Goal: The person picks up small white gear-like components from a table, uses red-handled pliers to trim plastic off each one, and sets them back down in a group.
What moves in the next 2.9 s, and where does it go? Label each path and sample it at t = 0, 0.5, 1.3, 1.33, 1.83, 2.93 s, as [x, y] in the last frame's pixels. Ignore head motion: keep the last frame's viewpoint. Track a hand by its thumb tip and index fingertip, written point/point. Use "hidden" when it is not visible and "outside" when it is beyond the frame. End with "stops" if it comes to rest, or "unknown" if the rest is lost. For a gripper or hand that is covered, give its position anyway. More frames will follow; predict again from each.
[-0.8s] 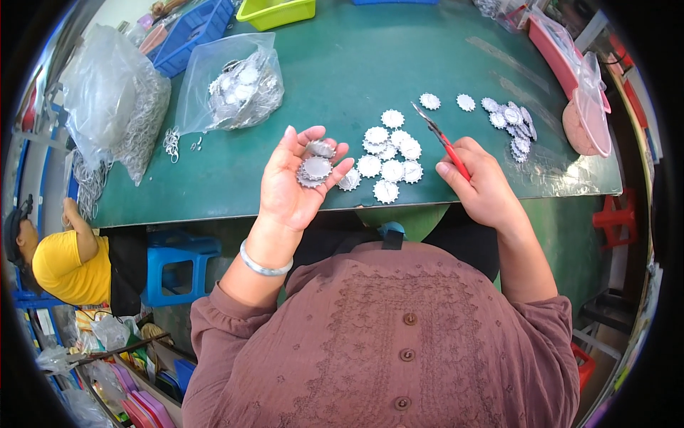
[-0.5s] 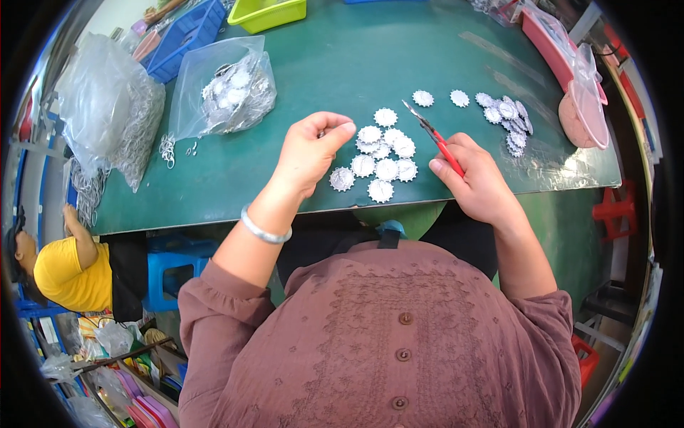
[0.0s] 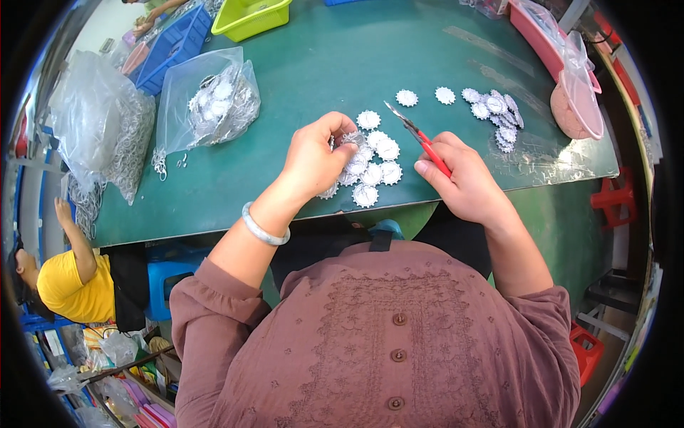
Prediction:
red-handled pliers: [420, 137] [396, 113] [396, 171] stops
handful of silvery-white gear-like pieces: [346, 141] [368, 154] [341, 165] [341, 165] hidden [343, 163]
left hand: [355, 149]/[350, 134] [362, 148]/[360, 136] [340, 157]/[334, 153] [340, 157]/[333, 153] [342, 159]/[341, 151] [342, 161]/[345, 153]
right hand: [421, 167]/[429, 165] [382, 163]/[386, 160] [409, 200]/[422, 191] [408, 201]/[421, 192] [408, 200]/[418, 192] [413, 197]/[420, 187]

